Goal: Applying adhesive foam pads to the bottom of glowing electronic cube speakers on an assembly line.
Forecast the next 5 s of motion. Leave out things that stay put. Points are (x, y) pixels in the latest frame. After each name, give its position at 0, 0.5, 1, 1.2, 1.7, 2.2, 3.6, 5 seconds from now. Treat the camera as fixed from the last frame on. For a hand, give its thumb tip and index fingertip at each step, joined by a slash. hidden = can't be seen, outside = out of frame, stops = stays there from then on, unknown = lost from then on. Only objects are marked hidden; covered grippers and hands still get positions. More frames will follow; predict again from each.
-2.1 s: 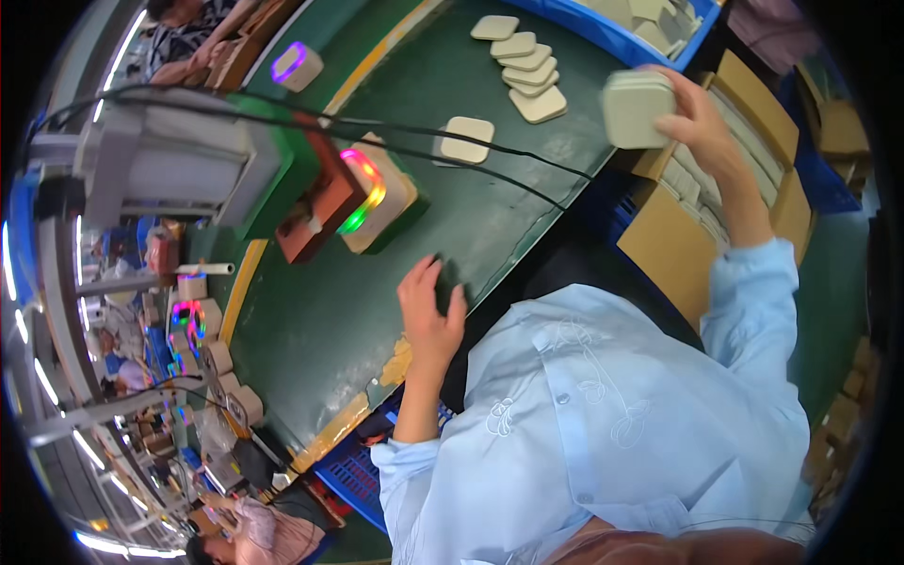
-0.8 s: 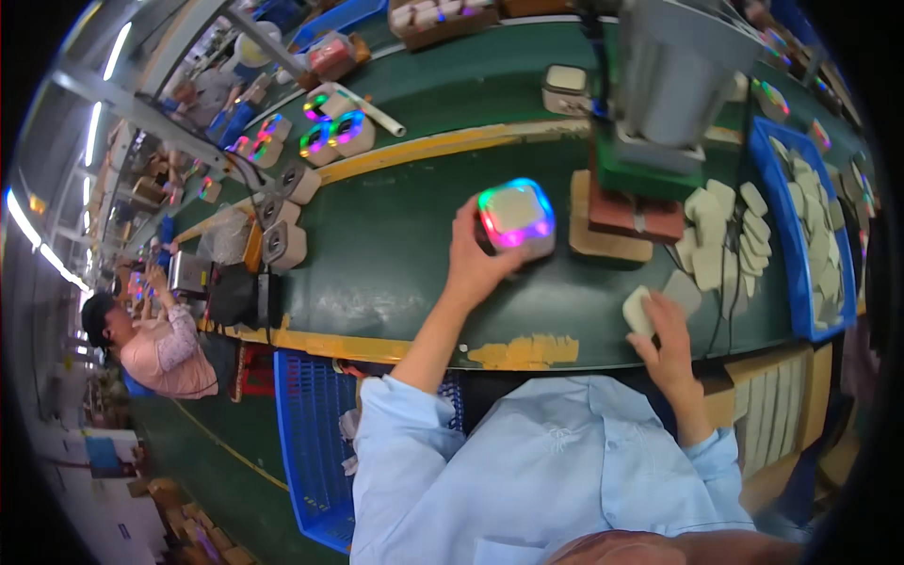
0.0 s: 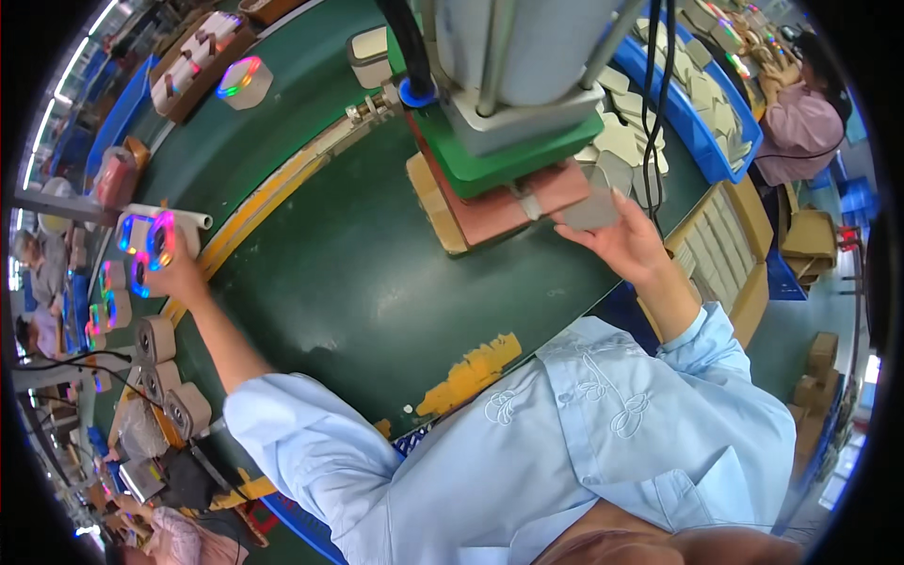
glowing cube speaker: (168, 240) (458, 348) (458, 357) (461, 348) (511, 222) hidden (354, 65) (354, 65)
glowing cube speaker: hidden hidden hidden hidden (155, 319) (150, 279) (464, 395) hidden
white square pad: (588, 206) (482, 331) (460, 341) (451, 332) hidden hidden hidden (350, 54)
white square pad: hidden (619, 197) (619, 197) (619, 197) (608, 165) (547, 272) (459, 355) hidden
left hand: (180, 227)/(159, 226) (485, 362)/(417, 296) (488, 365)/(427, 301) (473, 361)/(411, 304) (518, 240)/(456, 160) (195, 265)/(156, 282) (487, 357)/(420, 298) (276, 150)/(225, 155)
right hand: (620, 188)/(576, 182) (506, 341)/(476, 319) (494, 355)/(453, 324) (497, 366)/(459, 317) (601, 177)/(614, 140) (555, 279)/(541, 252) (485, 357)/(452, 334) (607, 209)/(612, 177)

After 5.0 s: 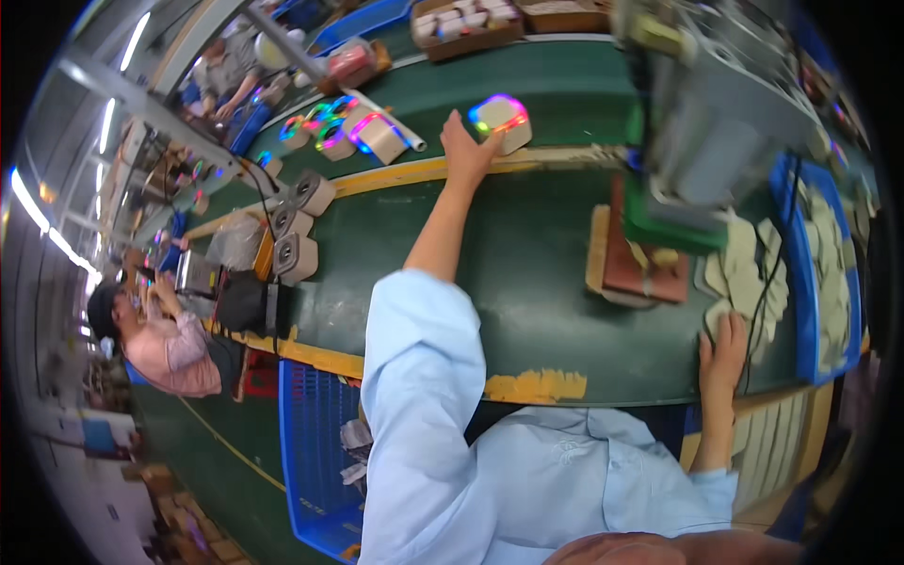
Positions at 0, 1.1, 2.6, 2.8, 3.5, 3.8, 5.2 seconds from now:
glowing cube speaker: hidden (632, 283) (592, 267) (537, 166) (546, 61) stops
glowing cube speaker: (377, 137) (487, 274) (681, 297) (671, 289) (643, 268) (629, 258) (626, 261)
glowing cube speaker: hidden hidden (397, 146) (397, 146) (399, 144) (512, 308) (703, 313)
white square pad: hidden hidden (597, 267) (540, 161) (545, 51) stops
white square pad: (719, 319) (686, 338) (685, 288) hidden hidden hidden hidden
white square pad: hidden hidden hidden hidden (676, 349) (643, 353) (717, 277)
left hand: (498, 134)/(456, 112) (494, 303)/(469, 256) (599, 299)/(583, 227) (547, 198)/(525, 149) (400, 149)/(377, 127) (517, 296)/(525, 268) (635, 294)/(625, 228)
right hand: (708, 338)/(725, 314) (672, 359)/(698, 327) (667, 327)/(703, 280) (647, 315)/(678, 263) (674, 352)/(686, 320) (631, 378)/(646, 343) (679, 337)/(708, 303)

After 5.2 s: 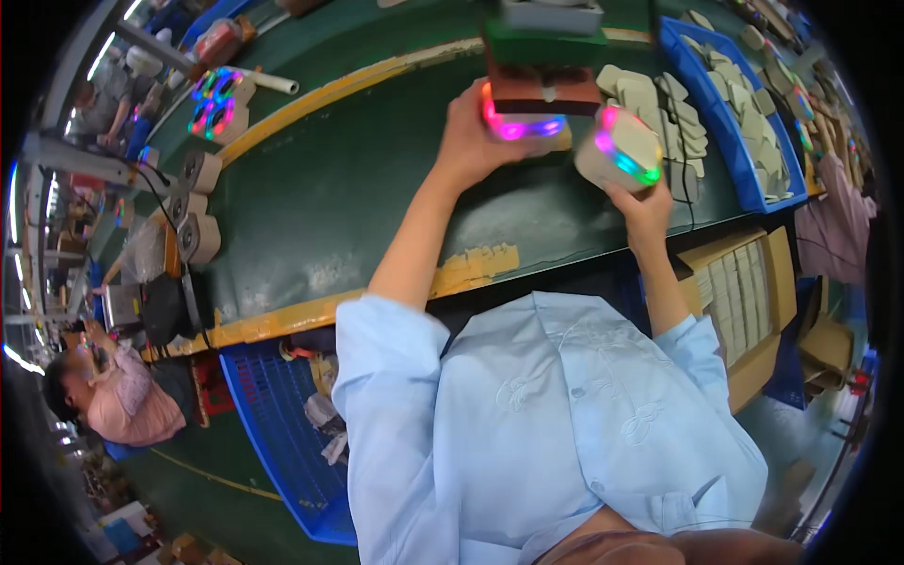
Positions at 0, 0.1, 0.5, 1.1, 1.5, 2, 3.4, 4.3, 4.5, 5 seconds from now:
glowing cube speaker: (523, 123) (454, 136) (374, 43) (376, 10) stops
glowing cube speaker: (620, 148) (569, 134) (548, 131) (520, 127) stops
glowing cube speaker: hidden (225, 110) (225, 110) (215, 120) (439, 180) (473, 227) (523, 116) stops
glowing cube speaker: hidden hidden hidden hidden hidden (242, 98) (253, 87) (450, 221) (445, 221) (571, 216)
white square pad: hidden (453, 129) (371, 34) (373, 3) stops
white square pad: (631, 141) hidden hidden hidden hidden hidden outside stops
white square pad: hidden hidden hidden (684, 134) (607, 194) (474, 224) hidden hidden hidden hidden
white square pad: hidden hidden hidden hidden hidden hidden (664, 172) (456, 216) (452, 217) (587, 209)
left hand: (540, 147)/(511, 89) (480, 165)/(443, 113) (388, 48)/(346, 38) (239, 120)/(208, 130) (439, 222)/(413, 149) (487, 268)/(453, 194) (284, 81)/(246, 70) (471, 257)/(419, 184) (469, 257)/(424, 188) (513, 180)/(452, 105)
right hand: (605, 187)/(625, 151) (565, 165)/(588, 114) (653, 150)/(675, 125) (650, 158)/(670, 132) (634, 184)/(599, 182) (498, 254)/(477, 208) (665, 184)/(677, 150) (466, 245)/(455, 193) (466, 245)/(447, 199) (574, 262)/(589, 203)

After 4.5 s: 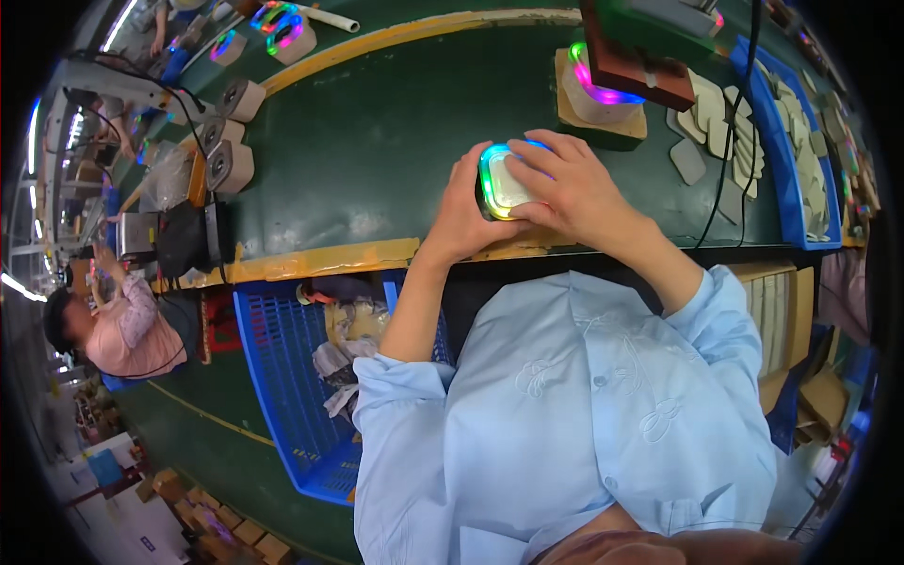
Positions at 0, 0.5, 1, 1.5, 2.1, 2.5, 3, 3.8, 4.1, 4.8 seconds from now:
glowing cube speaker: (600, 93) (600, 93) (467, 34) outside stops
glowing cube speaker: (514, 181) (638, 202) (594, 91) (586, 90) (586, 90) (586, 90) (586, 90) (586, 90) (586, 90) (472, 33)
glowing cube speaker: (291, 38) (291, 38) (291, 38) (309, 33) (316, 31) (508, 178) (501, 189) (523, 190) (563, 203) hidden
white square pad: hidden hidden (466, 23) outside stops
white square pad: (516, 179) (645, 199) hidden hidden hidden hidden hidden hidden hidden (454, 30)
white square pad: (688, 161) (688, 161) (688, 161) (692, 192) (666, 183) (553, 177) (506, 189) (517, 189) (551, 202) hidden
left hand: (524, 224)/(487, 145) (583, 154)/(528, 68) (484, 55)/(451, 15) (325, 42)/(283, 39) (344, 39)/(308, 20) (514, 224)/(481, 139) (515, 237)/(486, 158) (504, 202)/(480, 155) (508, 177)/(489, 130) (476, 56)/(445, 24)
right hand: (525, 211)/(515, 160) (626, 250)/(648, 194) (615, 130)/(633, 80) (707, 195)/(708, 183) (666, 212)/(679, 178) (555, 214)/(557, 157) (526, 231)/(510, 176) (537, 239)/(548, 156) (567, 253)/(579, 174) (650, 142)/(689, 111)

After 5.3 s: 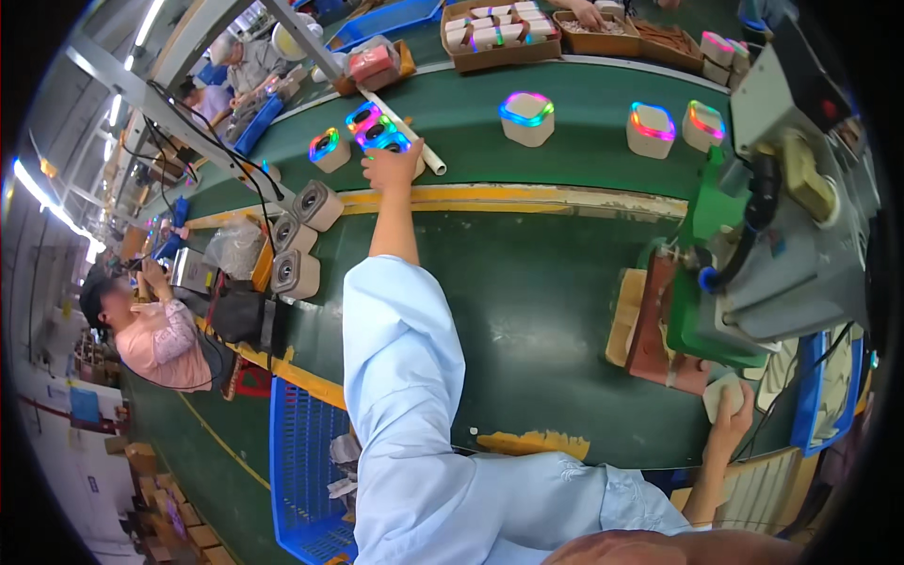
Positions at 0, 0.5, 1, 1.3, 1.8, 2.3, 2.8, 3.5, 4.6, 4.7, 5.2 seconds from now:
glowing cube speaker: hidden hidden (655, 362) (655, 362) (655, 362) (529, 312) (524, 297) (616, 91) stops
glowing cube speaker: (387, 141) (514, 296) (545, 415) (538, 406) (682, 426) (651, 364) hidden hidden (655, 367) stops
glowing cube speaker: hidden hidden hidden hidden hidden hidden hidden (390, 146) (566, 405) (565, 410) (585, 426)
white square pad: hidden hidden hidden hidden hidden (516, 292) (518, 289) (617, 81) stops
white square pad: (722, 397) (698, 397) (549, 404) (543, 394) (696, 411) hidden hidden hidden hidden hidden hidden
white square pad: hidden hidden hidden hidden hidden hidden hidden (761, 385) (606, 421) (568, 417) (586, 425)
left hand: (420, 146)/(368, 154) (507, 307)/(509, 244) (541, 429)/(534, 345) (542, 422)/(535, 352) (626, 368)/(619, 280) (526, 336)/(499, 280) (530, 326)/(501, 272) (410, 140)/(374, 150) (566, 447)/(553, 363) (563, 446)/(555, 366) (577, 474)/(570, 388)
right hand: (731, 392)/(740, 378) (688, 413)/(711, 386) (547, 421)/(552, 385) (542, 430)/(549, 382) (653, 449)/(696, 407) (647, 364)/(689, 304) (731, 340)/(747, 325) (741, 397)/(758, 371) (604, 443)/(622, 413) (571, 439)/(573, 412) (576, 467)/(616, 393)

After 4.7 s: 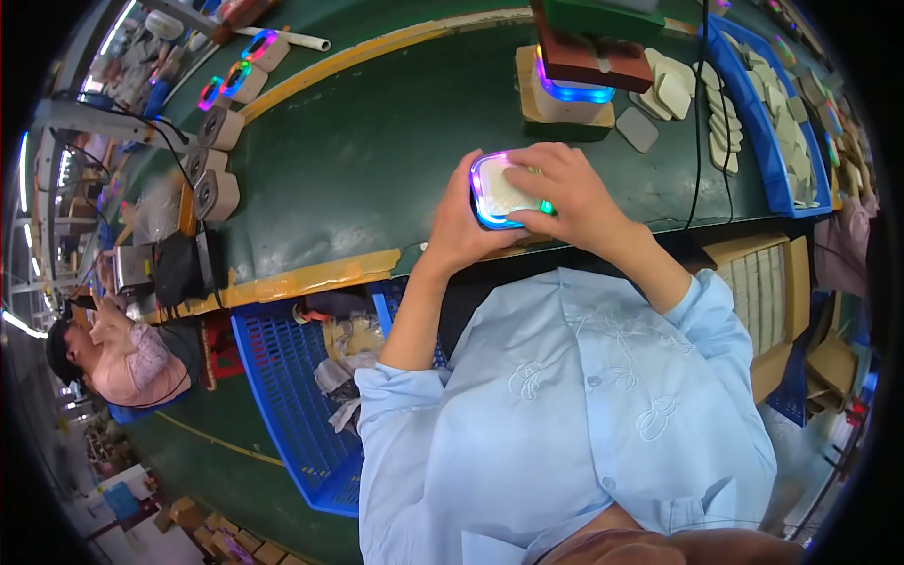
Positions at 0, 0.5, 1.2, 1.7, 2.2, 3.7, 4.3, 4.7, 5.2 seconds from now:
glowing cube speaker: (572, 93) (572, 93) (437, 77) outside stops
glowing cube speaker: (508, 191) (536, 200) (562, 115) (562, 90) (562, 90) (562, 90) (448, 100) (394, 7) outside
glowing cube speaker: hidden hidden hidden (225, 73) (247, 83) (525, 201) (568, 101) hidden hidden
glowing cube speaker: hidden hidden hidden (270, 56) (270, 56) (270, 56) (270, 56) (270, 56) (292, 55)
white square pad: hidden hidden (431, 69) outside stops
white square pad: (511, 188) (536, 201) hidden hidden hidden hidden (439, 91) (388, 0) outside
white square pad: (637, 129) (637, 129) (651, 145) (658, 153) (642, 160) (526, 195) hidden hidden hidden
left hand: (524, 234)/(479, 151) (551, 249)/(502, 161) (452, 101)/(413, 71) (264, 60)/(229, 72) (266, 89)/(228, 87) (529, 247)/(491, 163) (469, 121)/(425, 77) (392, 8)/(343, 5) (305, 57)/(268, 51)
right hand: (528, 216)/(513, 175) (549, 252)/(554, 160) (590, 122)/(605, 79) (683, 148)/(683, 139) (650, 177)/(654, 143) (540, 251)/(540, 167) (578, 127)/(597, 68) (670, 115)/(682, 83) (704, 120)/(711, 108)

